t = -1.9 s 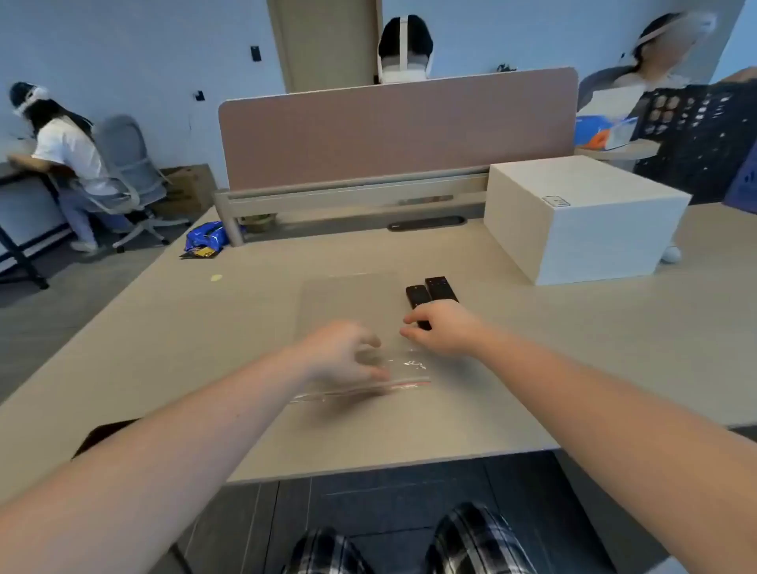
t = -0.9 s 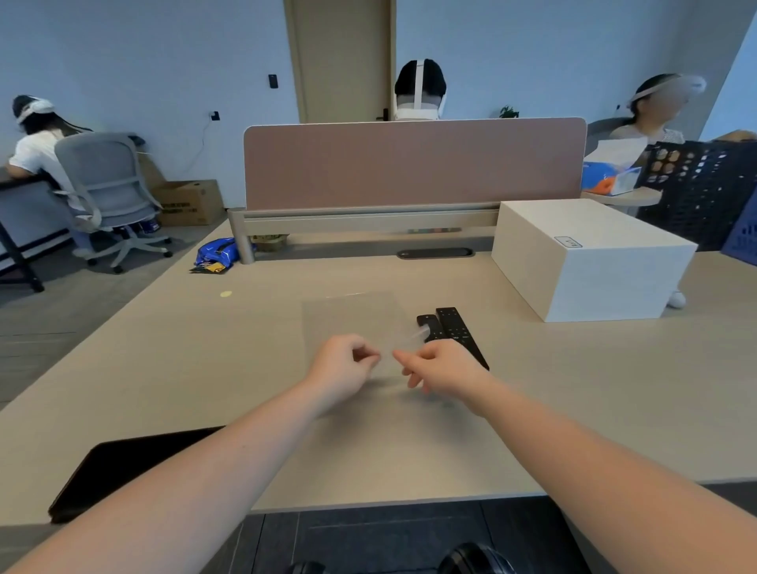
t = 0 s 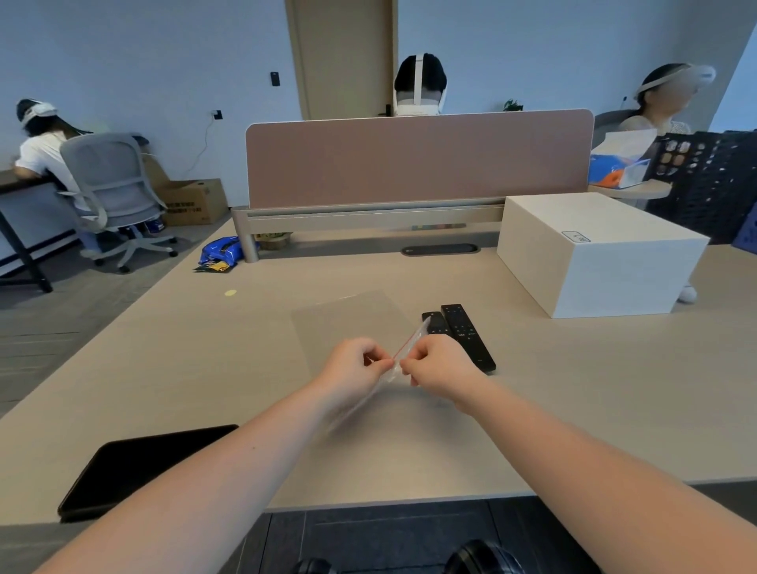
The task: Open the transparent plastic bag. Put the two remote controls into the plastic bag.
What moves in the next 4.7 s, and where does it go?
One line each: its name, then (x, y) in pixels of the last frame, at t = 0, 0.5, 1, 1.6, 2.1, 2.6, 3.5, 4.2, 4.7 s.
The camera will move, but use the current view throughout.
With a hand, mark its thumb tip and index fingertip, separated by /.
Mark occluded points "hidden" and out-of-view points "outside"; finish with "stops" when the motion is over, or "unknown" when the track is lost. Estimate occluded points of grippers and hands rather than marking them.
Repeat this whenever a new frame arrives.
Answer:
transparent plastic zip bag: (358, 343) (370, 334) (374, 334) (378, 334) (372, 336) (363, 334) (376, 326) stops
shorter black remote control: (438, 329) (438, 329) (438, 329) (438, 329) (443, 339) (443, 317) (407, 345) (375, 341) (362, 314)
left hand: (392, 362)/(391, 366) (381, 338)/(383, 343) (369, 332)/(372, 318) (345, 328)/(341, 320) (350, 345)/(358, 335) (338, 352)/(334, 368) (364, 322)/(365, 325) (360, 337)/(363, 341) (359, 337)/(362, 341)
right hand: (407, 363)/(406, 371) (404, 354)/(414, 369) (435, 379)/(427, 388) (434, 337)/(444, 377) (436, 360)/(460, 367) (451, 334)/(463, 343) (416, 354)/(436, 366) (376, 368)/(394, 367) (390, 362)/(377, 343)

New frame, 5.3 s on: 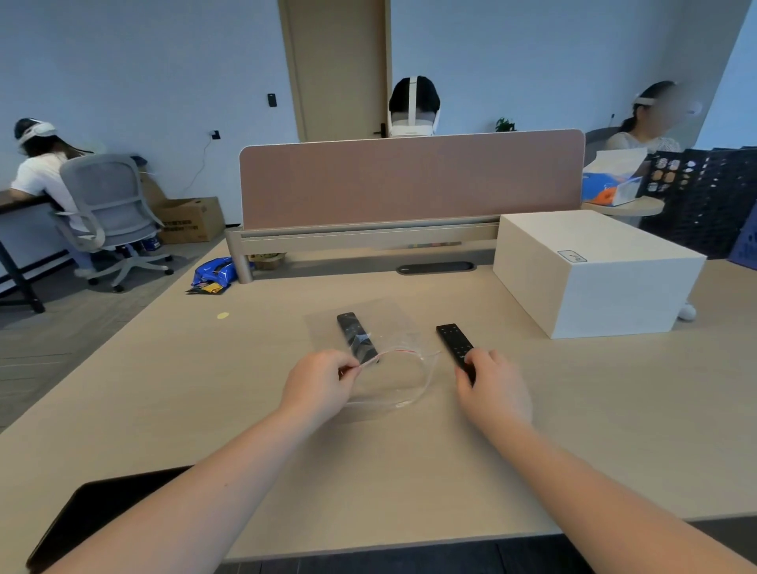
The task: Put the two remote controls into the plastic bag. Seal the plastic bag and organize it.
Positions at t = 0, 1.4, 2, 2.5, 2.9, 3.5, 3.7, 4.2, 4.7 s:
longer black remote control: (461, 353) (440, 376) (395, 354) (389, 351) (379, 336) stops
left hand: (357, 363)/(361, 369) (371, 348)/(374, 355) (367, 363)/(370, 368) (361, 365)/(364, 371) (355, 366)/(358, 370) (356, 395)/(354, 385) (351, 397)/(352, 383) (325, 394)/(330, 389) (333, 396)/(327, 403)
right hand: (461, 365)/(468, 363) (456, 389)/(464, 402) (401, 380)/(409, 367) (418, 384)/(412, 384) (409, 378)/(395, 367) (440, 354)/(442, 335) (428, 360)/(418, 340) (455, 369)/(440, 371) (378, 412)/(362, 368)

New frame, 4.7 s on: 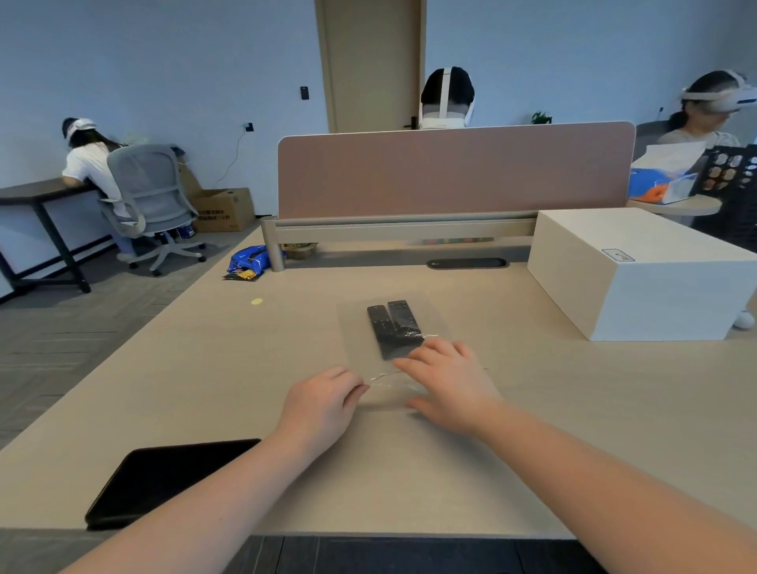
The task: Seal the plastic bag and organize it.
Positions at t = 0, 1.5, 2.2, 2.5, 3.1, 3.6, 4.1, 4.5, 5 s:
transparent plastic zip bag: (400, 344) (397, 344) (396, 344) (396, 343) (397, 343) (402, 345) (405, 352) (405, 352) (425, 348)
shorter black remote control: (384, 331) (384, 331) (384, 331) (384, 331) (384, 331) (384, 331) (384, 331) (384, 331) (407, 331)
longer black remote control: (407, 327) (407, 327) (407, 327) (407, 327) (407, 327) (407, 327) (407, 327) (407, 327) (429, 327)
left hand: (366, 385)/(359, 391) (370, 385)/(364, 387) (368, 384)/(364, 389) (368, 381)/(365, 386) (362, 378)/(362, 383) (362, 381)/(360, 385) (375, 406)/(360, 401) (355, 349)/(336, 340) (387, 334)/(396, 327)
right hand: (409, 403)/(394, 359) (384, 392)/(390, 404) (393, 400)/(389, 400) (398, 404)/(390, 402) (444, 397)/(430, 396) (507, 416)/(494, 400) (517, 382)/(482, 359) (458, 341)/(466, 333) (476, 335)/(461, 319)

